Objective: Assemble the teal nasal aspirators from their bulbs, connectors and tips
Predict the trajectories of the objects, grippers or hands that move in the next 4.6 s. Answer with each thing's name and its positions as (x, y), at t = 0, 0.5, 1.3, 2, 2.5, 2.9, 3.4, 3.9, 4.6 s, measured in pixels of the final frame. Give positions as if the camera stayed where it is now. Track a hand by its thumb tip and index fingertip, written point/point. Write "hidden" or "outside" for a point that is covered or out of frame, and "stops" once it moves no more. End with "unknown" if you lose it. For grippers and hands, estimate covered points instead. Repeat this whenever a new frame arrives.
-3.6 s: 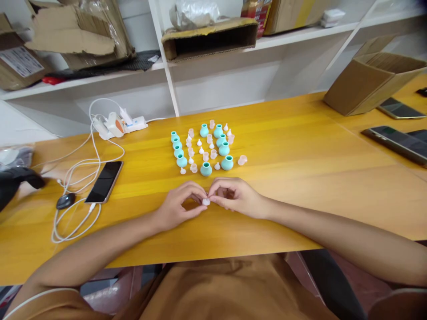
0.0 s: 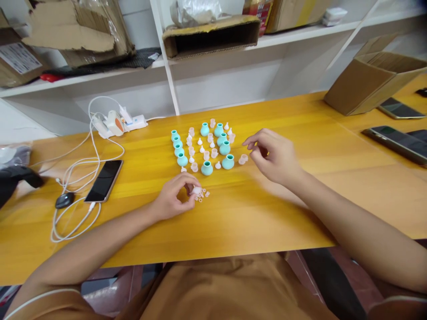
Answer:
white pointed aspirator tip: (197, 190) (201, 198) (193, 203) (185, 208) stops
clear plastic connector: (243, 159) (243, 159) (212, 212) (202, 196) (202, 195) (203, 195) (203, 195) (203, 195) (206, 205)
left hand: (195, 195)/(200, 187) (200, 202)/(205, 195) (210, 222)/(216, 203) (201, 202)/(206, 188) (203, 203)/(206, 190) (204, 203)/(208, 190) (204, 204)/(208, 190) (204, 204)/(207, 189) (209, 218)/(205, 198)
right hand: (254, 149)/(245, 149) (241, 166)/(242, 161) (211, 226)/(211, 219) (213, 193)/(210, 194) (224, 192)/(215, 191) (223, 189)/(219, 192) (223, 195)/(220, 194) (220, 191)/(216, 190) (216, 206)/(213, 202)

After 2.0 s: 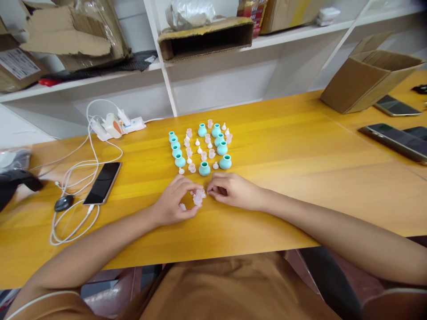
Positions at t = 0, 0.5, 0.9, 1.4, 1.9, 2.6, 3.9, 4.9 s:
clear plastic connector: (199, 196) (199, 196) (200, 196) (200, 196) (200, 196) (203, 206) (201, 204) (207, 204)
left hand: (199, 203)/(203, 189) (201, 203)/(204, 191) (201, 204)/(205, 191) (202, 204)/(205, 191) (201, 204)/(204, 190) (207, 219)/(202, 199) (206, 213)/(199, 197) (186, 219)/(187, 215)
right hand: (211, 193)/(208, 195) (222, 193)/(213, 191) (221, 189)/(217, 192) (221, 195)/(218, 194) (218, 192)/(214, 190) (212, 206)/(210, 202) (208, 209)/(202, 195) (209, 213)/(210, 204)

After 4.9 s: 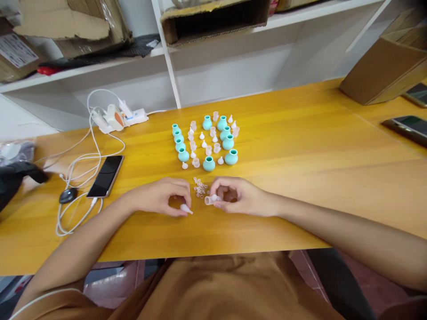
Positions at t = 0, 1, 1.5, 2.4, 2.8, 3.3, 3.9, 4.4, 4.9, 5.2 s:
white pointed aspirator tip: (185, 209) (201, 187) (204, 193) (205, 198) (203, 201) (201, 203) (197, 191) (197, 191) (197, 191) (196, 196)
clear plastic connector: (211, 200) (215, 188) (216, 194) (214, 200) (210, 204) (211, 205) (207, 192) stops
teal aspirator bulb: (232, 157) (232, 157) (232, 157) (232, 157) (232, 157) (232, 157) (232, 157) (238, 157) (226, 186) (227, 191)
left hand: (189, 215)/(190, 211) (199, 192)/(193, 190) (203, 200)/(201, 195) (203, 204)/(204, 202) (209, 212)/(205, 203) (205, 207)/(209, 202) (199, 196)/(203, 189) (200, 195)/(202, 189) (201, 195)/(203, 189) (205, 200)/(204, 193)
right hand: (214, 209)/(215, 200) (215, 196)/(216, 187) (218, 203)/(219, 198) (218, 209)/(218, 207) (216, 212)/(215, 210) (215, 212)/(211, 207) (242, 156)/(237, 144) (225, 163)/(241, 153) (220, 201)/(219, 183) (220, 206)/(220, 187)

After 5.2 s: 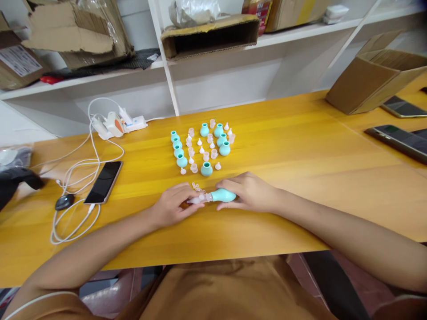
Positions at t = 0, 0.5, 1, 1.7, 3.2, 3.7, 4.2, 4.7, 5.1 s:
white pointed aspirator tip: (195, 201) (195, 205) (196, 208) (198, 207) (198, 205) (256, 68) (258, 98) (253, 101) (252, 97)
clear plastic connector: (206, 197) (205, 203) (206, 205) (207, 205) (208, 203) (252, 84) (256, 105) (250, 107) (251, 104)
teal aspirator bulb: (224, 196) (222, 203) (223, 206) (222, 205) (224, 199) (245, 102) (251, 111) (247, 112) (247, 112)
left hand: (203, 205)/(203, 198) (203, 210)/(200, 207) (205, 214)/(202, 209) (202, 211)/(206, 205) (204, 211)/(204, 195) (204, 208)/(207, 201) (203, 211)/(209, 205) stops
right hand: (218, 210)/(218, 192) (223, 194)/(220, 194) (217, 208)/(219, 198) (216, 216)/(219, 198) (220, 209)/(217, 201) (244, 102)/(246, 103) (248, 114)/(253, 116) (244, 115)/(249, 115) (246, 115)/(248, 115)

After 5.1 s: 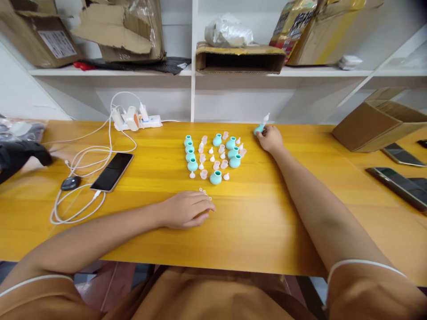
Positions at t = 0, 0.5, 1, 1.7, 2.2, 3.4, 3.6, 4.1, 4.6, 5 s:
white pointed aspirator tip: (226, 176) (226, 176) (226, 176) (226, 177) (230, 183) (216, 203) (217, 204) (217, 202) stops
left hand: (206, 215)/(213, 212) (204, 193)/(206, 199) (201, 198)/(205, 194) (204, 195)/(206, 197) (205, 196)/(205, 197) (210, 209)/(212, 205) (210, 210)/(214, 207) (208, 207)/(214, 205) (207, 207)/(212, 204) (204, 196)/(207, 193)
right hand: (257, 132)/(259, 133) (266, 143)/(265, 153) (237, 179)/(232, 176) (228, 181)/(227, 176) (232, 188)/(231, 183) (221, 205)/(220, 204) (220, 206)/(220, 205) (222, 203)/(220, 204) (222, 203)/(221, 204) (224, 200)/(222, 199)

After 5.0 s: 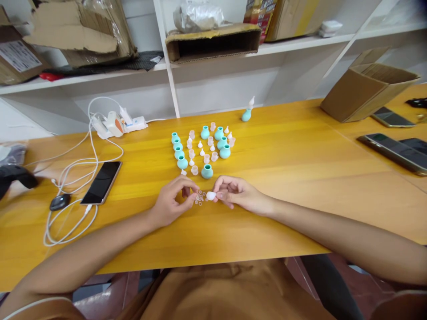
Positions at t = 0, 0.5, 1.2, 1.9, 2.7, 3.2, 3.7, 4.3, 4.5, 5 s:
white pointed aspirator tip: (211, 196) (217, 186) (215, 188) (217, 186) (217, 185) (215, 185) (215, 185) hidden hidden hidden
clear plastic connector: (194, 170) (194, 170) (194, 170) (196, 172) (193, 175) (212, 206) (218, 180) (216, 184) stops
left hand: (197, 194)/(199, 191) (197, 194)/(200, 195) (179, 174)/(184, 170) (190, 178)/(191, 175) (190, 179)/(195, 178) (204, 213)/(212, 210) (197, 194)/(203, 189) (199, 195)/(199, 195) (199, 195)/(202, 192) (198, 193)/(204, 190)
right hand: (216, 195)/(215, 194) (218, 185)/(222, 183) (217, 189)/(220, 188) (224, 190)/(221, 184) (223, 188)/(221, 184) (212, 213)/(211, 205) (219, 183)/(218, 182) (218, 187)/(217, 185) stops

